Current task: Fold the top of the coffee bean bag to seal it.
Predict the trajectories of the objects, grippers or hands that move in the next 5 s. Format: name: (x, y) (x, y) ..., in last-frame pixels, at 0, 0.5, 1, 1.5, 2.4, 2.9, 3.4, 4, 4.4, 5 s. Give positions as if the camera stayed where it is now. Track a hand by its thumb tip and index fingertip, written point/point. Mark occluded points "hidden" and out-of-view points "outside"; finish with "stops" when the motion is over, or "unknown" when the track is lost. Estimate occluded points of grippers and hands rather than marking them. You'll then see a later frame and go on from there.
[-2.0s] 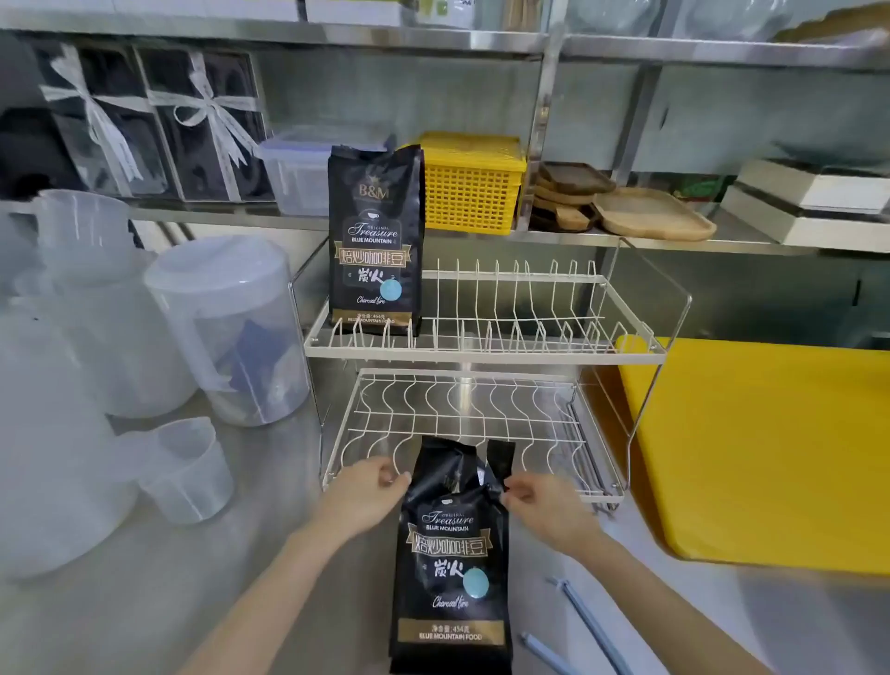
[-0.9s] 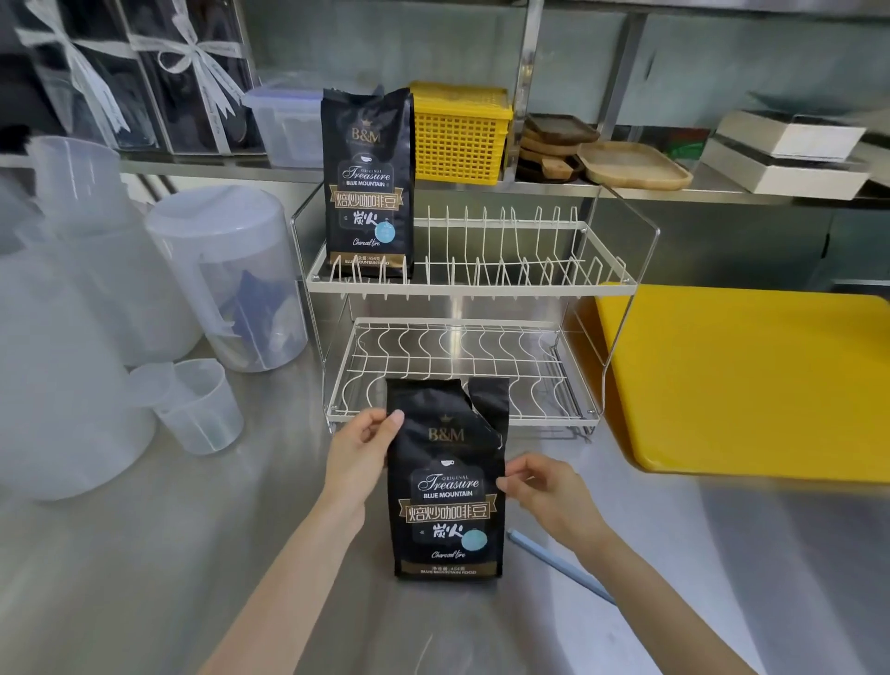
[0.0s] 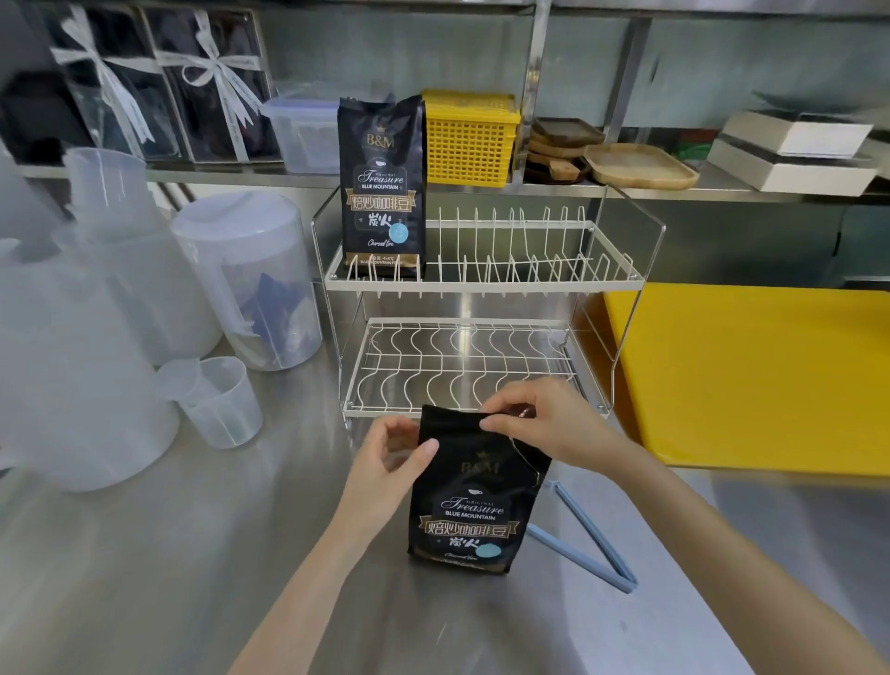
black coffee bean bag: (471, 504) (470, 506) (461, 518) (464, 523) (463, 512) (463, 513) (466, 513) (475, 525) stops
left hand: (439, 442)/(427, 429) (454, 443)/(452, 427) (442, 440)/(437, 429) (456, 469)/(443, 453) (448, 469)/(437, 475) (427, 467)/(431, 488) (424, 465)/(414, 463) (426, 477)/(435, 460) (428, 471)/(429, 465) (436, 476)/(437, 482)
right hand: (480, 416)/(471, 415) (497, 475)/(501, 433) (490, 474)/(488, 472) (439, 425)/(433, 409) (500, 479)/(498, 456) (508, 470)/(504, 481) (515, 465)/(530, 465) (518, 482)/(511, 463) (522, 477)/(519, 466) (537, 485)/(527, 458)

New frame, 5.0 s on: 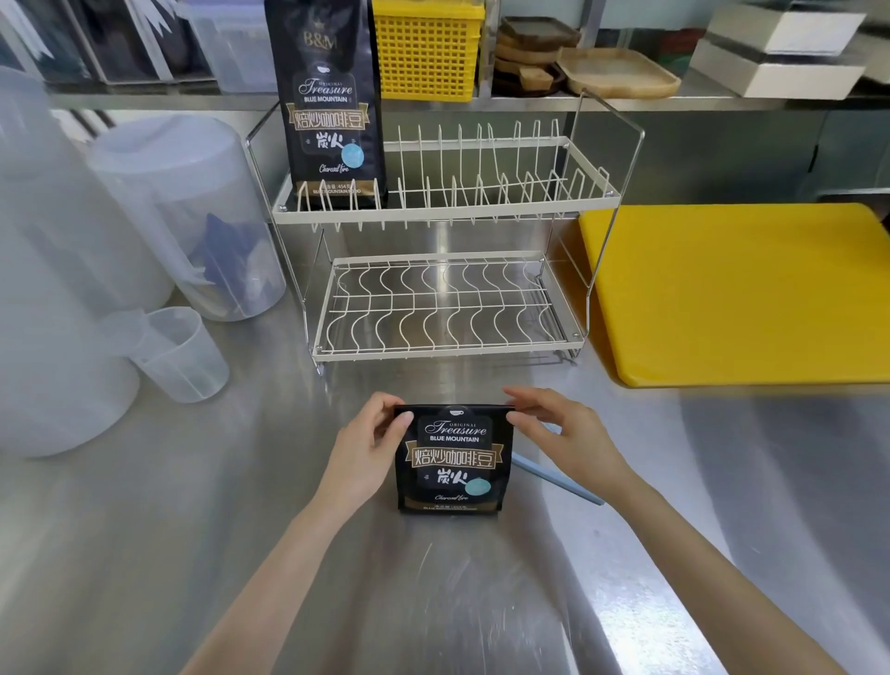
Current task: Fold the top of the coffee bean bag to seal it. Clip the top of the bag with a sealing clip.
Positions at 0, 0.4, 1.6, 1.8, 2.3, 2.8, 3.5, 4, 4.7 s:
light blue sealing clip: (551, 473) (557, 458) (498, 407) (476, 408) (444, 407) (442, 409) (416, 417) (419, 419) (447, 414)
left hand: (410, 413)/(410, 419) (409, 412)/(411, 414) (415, 443)/(412, 411) (414, 444)/(411, 412) (413, 443)/(409, 412) (402, 416)/(398, 392) (396, 421)/(380, 428) (392, 424)/(379, 420) (394, 421)/(390, 416)
right hand: (512, 414)/(502, 389) (569, 493)/(568, 461) (527, 425)/(524, 403) (507, 419)/(502, 388) (475, 409)/(472, 388) (475, 411)/(471, 392) (414, 420)/(408, 399) (416, 419)/(409, 396) (490, 423)/(503, 377)

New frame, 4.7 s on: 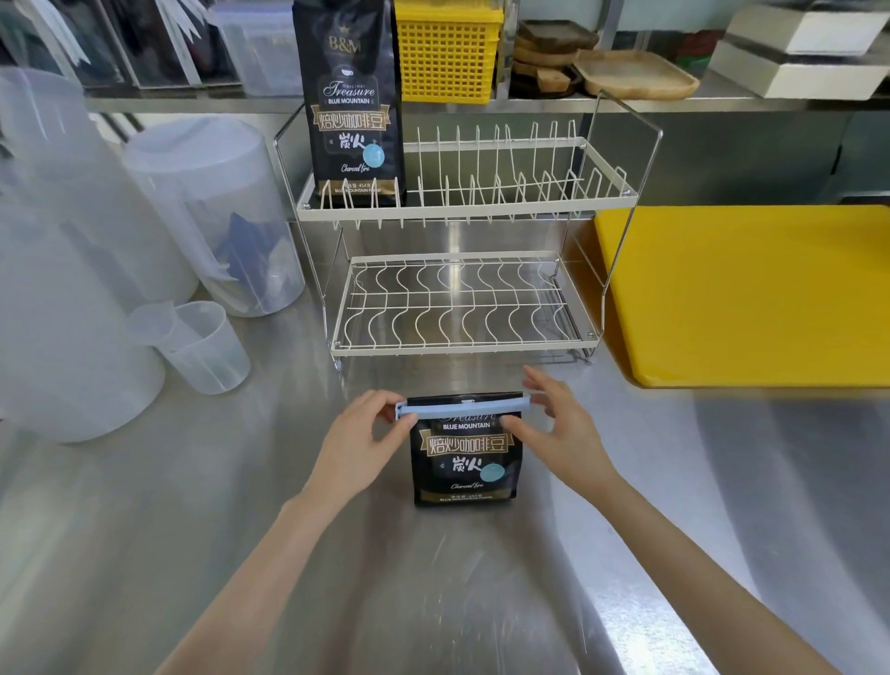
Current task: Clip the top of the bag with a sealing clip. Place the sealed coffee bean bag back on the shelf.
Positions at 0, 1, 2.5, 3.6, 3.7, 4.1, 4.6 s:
black coffee bean bag: (466, 448) (463, 437) (461, 220) (454, 101) (451, 112) (448, 132) (448, 134)
light blue sealing clip: (463, 406) (457, 389) (452, 142) (452, 31) (449, 51) (446, 79) (446, 84)
left hand: (411, 413)/(407, 408) (421, 453)/(413, 438) (397, 228)/(389, 216) (405, 96)/(396, 89) (406, 105)/(396, 100) (406, 122)/(401, 120) (407, 127)/(399, 116)
right hand: (505, 417)/(518, 372) (514, 447)/(512, 441) (527, 220)/(528, 209) (507, 86)/(509, 82) (502, 98)/(502, 96) (492, 126)/(494, 123) (489, 144)/(488, 138)

